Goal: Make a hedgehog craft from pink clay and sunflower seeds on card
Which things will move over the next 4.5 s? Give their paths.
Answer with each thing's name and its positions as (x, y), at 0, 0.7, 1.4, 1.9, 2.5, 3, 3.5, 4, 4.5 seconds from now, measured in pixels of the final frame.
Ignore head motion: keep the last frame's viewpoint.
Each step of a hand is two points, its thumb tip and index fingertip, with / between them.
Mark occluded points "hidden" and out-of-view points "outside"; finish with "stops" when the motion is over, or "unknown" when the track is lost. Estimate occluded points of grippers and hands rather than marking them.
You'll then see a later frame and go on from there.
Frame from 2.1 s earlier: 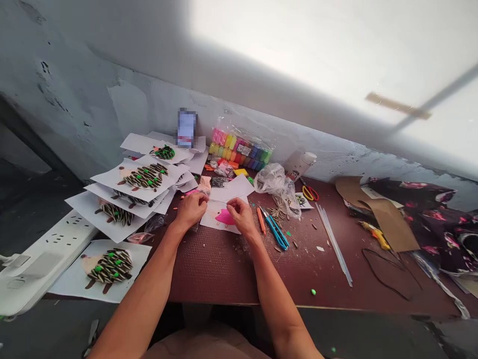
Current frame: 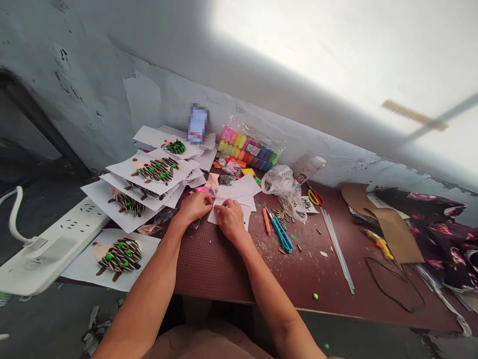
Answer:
small clear plastic bag of brown clay: (198, 220) (197, 221) (196, 222) (208, 202) (219, 200) stops
left hand: (209, 205)/(211, 206) (209, 208)/(211, 207) (209, 209)/(210, 208) (211, 182)/(215, 185) (223, 194)/(225, 186) (227, 193)/(224, 187) (229, 196)/(225, 194) (231, 201)/(229, 195) (231, 207)/(227, 201)
right hand: (219, 210)/(213, 210) (220, 212)/(211, 207) (228, 209)/(220, 203) (213, 210)/(212, 212) (228, 201)/(225, 205) (232, 202)/(229, 203) (230, 200)/(226, 199) (228, 204)/(226, 205) (226, 204)/(225, 207)

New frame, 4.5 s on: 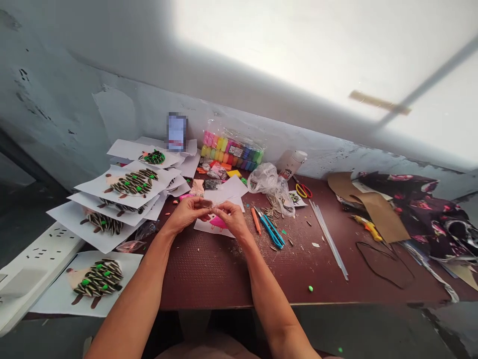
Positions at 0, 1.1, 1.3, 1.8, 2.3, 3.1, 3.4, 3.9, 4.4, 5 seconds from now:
left hand: (216, 210)/(212, 205) (215, 205)/(212, 206) (215, 202)/(210, 206) (217, 204)/(213, 212) (216, 203)/(213, 211) (216, 206)/(211, 203) (216, 206)/(213, 207) (211, 202)/(210, 199) (212, 200)/(209, 201) (203, 194)/(201, 194)
right hand: (212, 209)/(212, 212) (211, 206)/(211, 206) (211, 206)/(212, 211) (212, 205)/(213, 211) (215, 206)/(213, 209) (212, 207)/(210, 207) (213, 208)/(213, 211) (213, 205)/(215, 212) (214, 206)/(214, 211) (226, 197)/(221, 200)

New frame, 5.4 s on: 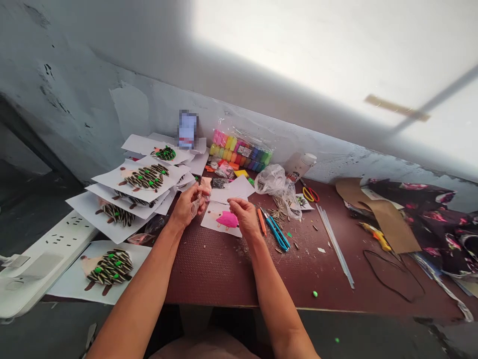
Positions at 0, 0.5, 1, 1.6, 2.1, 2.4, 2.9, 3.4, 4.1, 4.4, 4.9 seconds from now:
small brown clay piece: (229, 200) (233, 202) (233, 207) (237, 209) (232, 220) (228, 222) (227, 224) hidden hidden hidden hidden
left hand: (202, 183)/(208, 194) (209, 199)/(209, 201) (211, 203)/(214, 202) (208, 200)/(211, 202) (206, 199)/(208, 201) stops
right hand: (229, 201)/(228, 202) (233, 200)/(235, 206) (234, 201)/(232, 205) (236, 208)/(237, 210) (233, 219)/(228, 219) (229, 222)/(225, 222) (228, 222)/(224, 223) (227, 229)/(223, 227) stops

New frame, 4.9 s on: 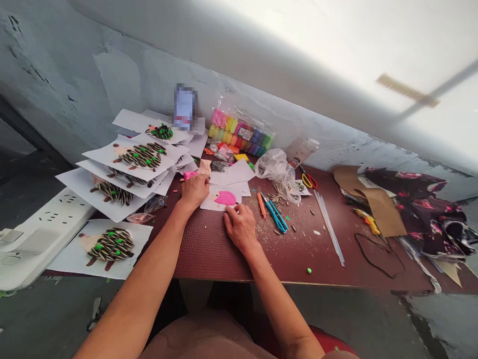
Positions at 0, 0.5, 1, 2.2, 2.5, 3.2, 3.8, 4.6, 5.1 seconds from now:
small clear plastic bag of brown clay: hidden hidden hidden hidden hidden (206, 186) (218, 185) (219, 190) (219, 191)
left hand: (205, 182)/(207, 183) (205, 183)/(208, 184) (206, 182)/(208, 184) (206, 182)/(208, 184) (205, 183)/(208, 184) (215, 167)/(216, 174) (226, 182)/(220, 178) (227, 184)/(222, 187) (229, 189)/(223, 187)
right hand: (225, 212)/(225, 210) (228, 209)/(226, 205) (225, 212)/(224, 208) (228, 213)/(225, 208) (227, 214)/(225, 209) (209, 197)/(207, 199) (229, 183)/(235, 186) (227, 186)/(225, 187) (226, 189)/(225, 192)

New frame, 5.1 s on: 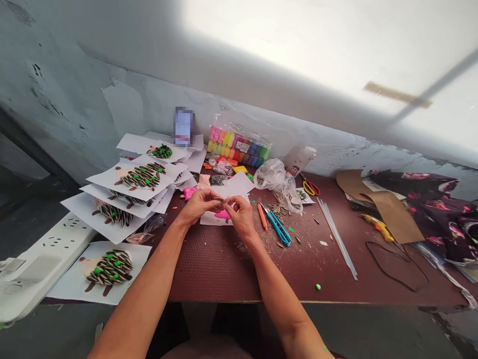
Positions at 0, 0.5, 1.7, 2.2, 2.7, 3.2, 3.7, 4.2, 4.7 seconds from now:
small clear plastic bag of brown clay: (217, 205) (217, 204) (202, 201) (201, 208) (199, 219) (201, 223) stops
small brown clay piece: hidden hidden (229, 201) (223, 214) (220, 219) hidden hidden hidden hidden
left hand: (226, 203)/(221, 201) (226, 201)/(221, 199) (206, 201)/(209, 197) (204, 204)/(208, 202) (211, 210)/(212, 204) (207, 219)/(213, 206) (207, 219)/(213, 207) (207, 219)/(213, 207) (206, 219)/(214, 199)
right hand: (224, 203)/(224, 206) (223, 202)/(222, 205) (228, 201)/(227, 202) (225, 216)/(220, 214) (221, 217)/(218, 218) (217, 219)/(217, 221) (222, 224)/(217, 220) stops

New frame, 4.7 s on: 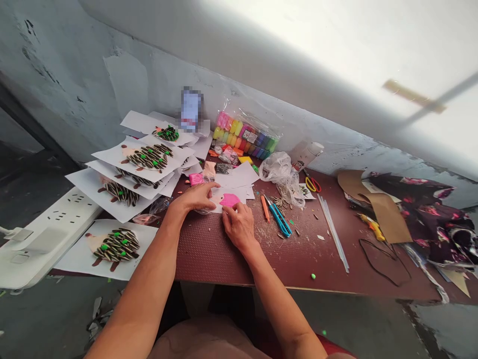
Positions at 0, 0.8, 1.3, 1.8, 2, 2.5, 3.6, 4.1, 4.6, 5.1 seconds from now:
small clear plastic bag of brown clay: (204, 210) (204, 210) (204, 210) (204, 210) (203, 210) (222, 197) (224, 195) (223, 196) (222, 198) (226, 196)
left hand: (211, 206)/(219, 187) (211, 207)/(218, 188) (211, 206)/(218, 189) (211, 206)/(218, 189) (211, 207)/(218, 190) (223, 189)/(230, 180) (237, 189)/(229, 191) (235, 189)/(226, 193) (238, 191)/(226, 193) (241, 193)/(230, 197)
right hand: (224, 211)/(223, 209) (222, 214)/(222, 213) (219, 214)/(221, 209) (222, 214)/(222, 211) (228, 209)/(225, 204) (225, 203)/(224, 205) (229, 191)/(232, 205) (228, 195)/(230, 202) (232, 194)/(233, 201) (235, 194)/(234, 199)

